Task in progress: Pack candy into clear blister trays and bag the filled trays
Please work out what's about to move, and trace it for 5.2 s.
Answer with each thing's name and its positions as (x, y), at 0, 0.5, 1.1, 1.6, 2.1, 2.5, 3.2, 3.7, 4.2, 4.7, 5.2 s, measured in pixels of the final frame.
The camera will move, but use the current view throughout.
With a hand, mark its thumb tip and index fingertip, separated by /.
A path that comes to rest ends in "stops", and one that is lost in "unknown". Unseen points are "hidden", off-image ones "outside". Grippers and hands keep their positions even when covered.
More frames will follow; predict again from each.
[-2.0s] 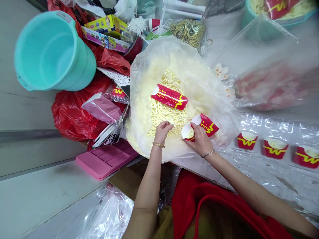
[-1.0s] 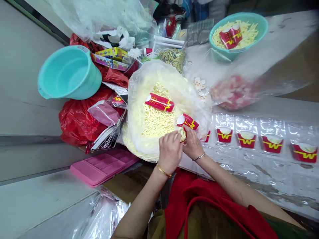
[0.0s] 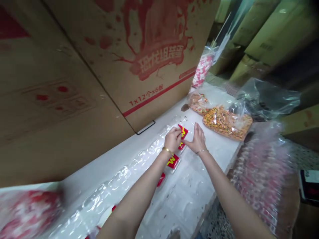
red fry-style candy carton: (183, 132) (192, 129) hidden hidden hidden hidden hidden hidden hidden hidden hidden
left hand: (182, 135)/(185, 136) (192, 129)/(193, 130) (133, 227)/(134, 214) unknown
right hand: (183, 140)/(195, 124) (192, 132)/(192, 126) unknown

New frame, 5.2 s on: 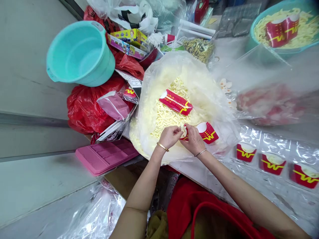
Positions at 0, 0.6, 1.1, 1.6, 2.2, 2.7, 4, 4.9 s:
red fry-style candy carton: (184, 133) (186, 135) (185, 133) (186, 133) (184, 133) (188, 133) (189, 138) (196, 149)
left hand: (183, 133)/(181, 136) (164, 124)/(167, 120) (167, 121)/(166, 121) (171, 122)/(170, 122) (180, 130)/(179, 128) (188, 135)/(192, 132) (187, 138)/(186, 141) (200, 160)/(203, 154)
right hand: (182, 138)/(184, 125) (184, 139)/(188, 126) (183, 138)/(188, 124) (182, 138)/(188, 124) (181, 138)/(186, 125) (186, 138)/(189, 126) (186, 143)/(188, 130) (198, 154)/(198, 140)

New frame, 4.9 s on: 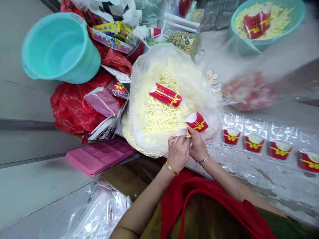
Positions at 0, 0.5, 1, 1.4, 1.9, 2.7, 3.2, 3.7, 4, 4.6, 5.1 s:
red fry-style candy carton: (185, 135) (211, 159) (214, 172) (212, 168) (211, 174) (206, 170) stops
red fry-style candy carton: hidden hidden hidden hidden hidden (181, 119) (175, 128) (177, 126) (175, 122) (181, 125) (171, 126)
short stack of red cartons: (197, 122) (197, 122) (197, 122) (197, 122) (197, 122) (189, 121) (190, 116) stops
left hand: (190, 145)/(192, 140) (215, 168)/(215, 163) (211, 176)/(216, 176) (210, 172)/(214, 173) (212, 171)/(215, 162) (174, 116)/(174, 119) (158, 110)/(154, 111) (155, 113)/(153, 115) (161, 124)/(159, 126) (163, 116)/(161, 117) (168, 124)/(167, 125)
right hand: (188, 140)/(187, 128) (210, 165)/(211, 153) (213, 184)/(221, 174) (212, 177)/(212, 179) (209, 176)/(213, 181) (186, 127)/(191, 114) (172, 134)/(177, 120) (172, 132)/(180, 117) (172, 127)/(180, 112) (177, 130)/(185, 116) (167, 132)/(174, 117)

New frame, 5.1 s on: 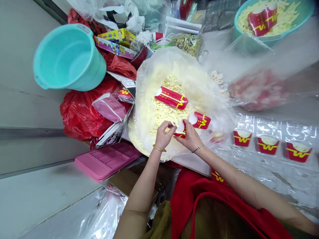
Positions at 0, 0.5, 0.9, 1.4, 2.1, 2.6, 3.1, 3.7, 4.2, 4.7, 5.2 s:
red fry-style candy carton: (180, 129) (183, 134) (186, 132) (185, 132) (184, 132) (191, 132) (184, 131) (191, 131) (190, 134) (222, 156) (251, 178)
left hand: (176, 127)/(176, 129) (181, 132)/(182, 135) (175, 127)/(177, 123) (168, 122)/(167, 123) (191, 139)/(191, 135) (174, 125)/(176, 123) (177, 126)/(175, 125) (182, 124)/(186, 122) (185, 130)/(184, 128) (228, 168)/(228, 169) (251, 183)/(248, 182)
right hand: (175, 136)/(182, 120) (182, 139)/(180, 125) (184, 138)/(187, 124) (182, 137)/(187, 122) (188, 136)/(185, 125) (188, 138)/(194, 124) (182, 136)/(188, 122) (189, 137)/(195, 123) (188, 140)/(194, 125) (224, 165)/(226, 152) (251, 189)/(253, 197)

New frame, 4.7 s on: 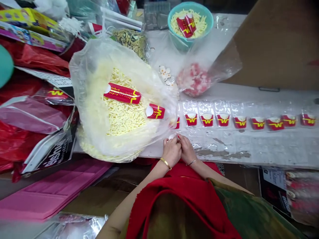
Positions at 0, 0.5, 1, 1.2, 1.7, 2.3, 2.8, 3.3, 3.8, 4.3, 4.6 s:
red fry-style candy carton: (176, 139) (202, 149) (201, 152) (198, 147) (187, 151) stops
red fry-style candy carton: hidden hidden hidden hidden (153, 115) (143, 121) (140, 131) (135, 121) (135, 108) (140, 130) (144, 139)
short stack of red cartons: (156, 112) (156, 112) (156, 112) (156, 112) (157, 111) (132, 109) stops
large plastic bag of yellow candy sticks: (124, 101) (124, 101) (124, 101) (124, 101) (124, 101) (124, 101) (124, 101) (122, 102) (111, 93) (98, 101) (101, 100)
left hand: (180, 147)/(181, 148) (201, 153)/(200, 154) (201, 153)/(200, 149) (194, 140)/(194, 136) (152, 115)/(151, 116) (132, 122)/(133, 122) (135, 141)/(129, 129) (95, 139)/(101, 134) (69, 109)/(72, 105) (111, 157)/(111, 157) (118, 134)/(117, 137)
right hand: (178, 146)/(176, 135) (201, 158)/(204, 164) (199, 156)/(202, 159) (193, 153)/(196, 155) (153, 120)/(154, 106) (148, 124)/(147, 114) (139, 135)/(139, 124) (132, 126)/(132, 116) (130, 113)/(129, 102) (139, 137)/(137, 120) (145, 148)/(140, 129)

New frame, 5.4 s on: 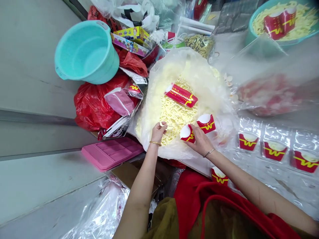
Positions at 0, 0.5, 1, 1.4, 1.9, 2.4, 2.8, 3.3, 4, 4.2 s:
red fry-style candy carton: (187, 133) (181, 131) (184, 132) (183, 132) (184, 133) (185, 134) (188, 134) (189, 135) (187, 135) (183, 135)
left hand: (168, 125)/(166, 124) (174, 126)/(173, 123) (179, 130)/(179, 127) (179, 130)/(177, 130) (179, 130)/(180, 126) (182, 130)/(183, 127) (189, 136)/(192, 131) (183, 136)/(182, 127) (168, 129)/(165, 132) (175, 130)/(172, 132)
right hand: (185, 141)/(189, 124) (179, 138)/(183, 122) (181, 138)/(185, 123) (181, 140)/(184, 124) (182, 140)/(185, 125) (182, 141)/(185, 125) (187, 141)/(189, 127) (187, 141)/(192, 126) (185, 142)/(190, 127) (181, 142)/(185, 127)

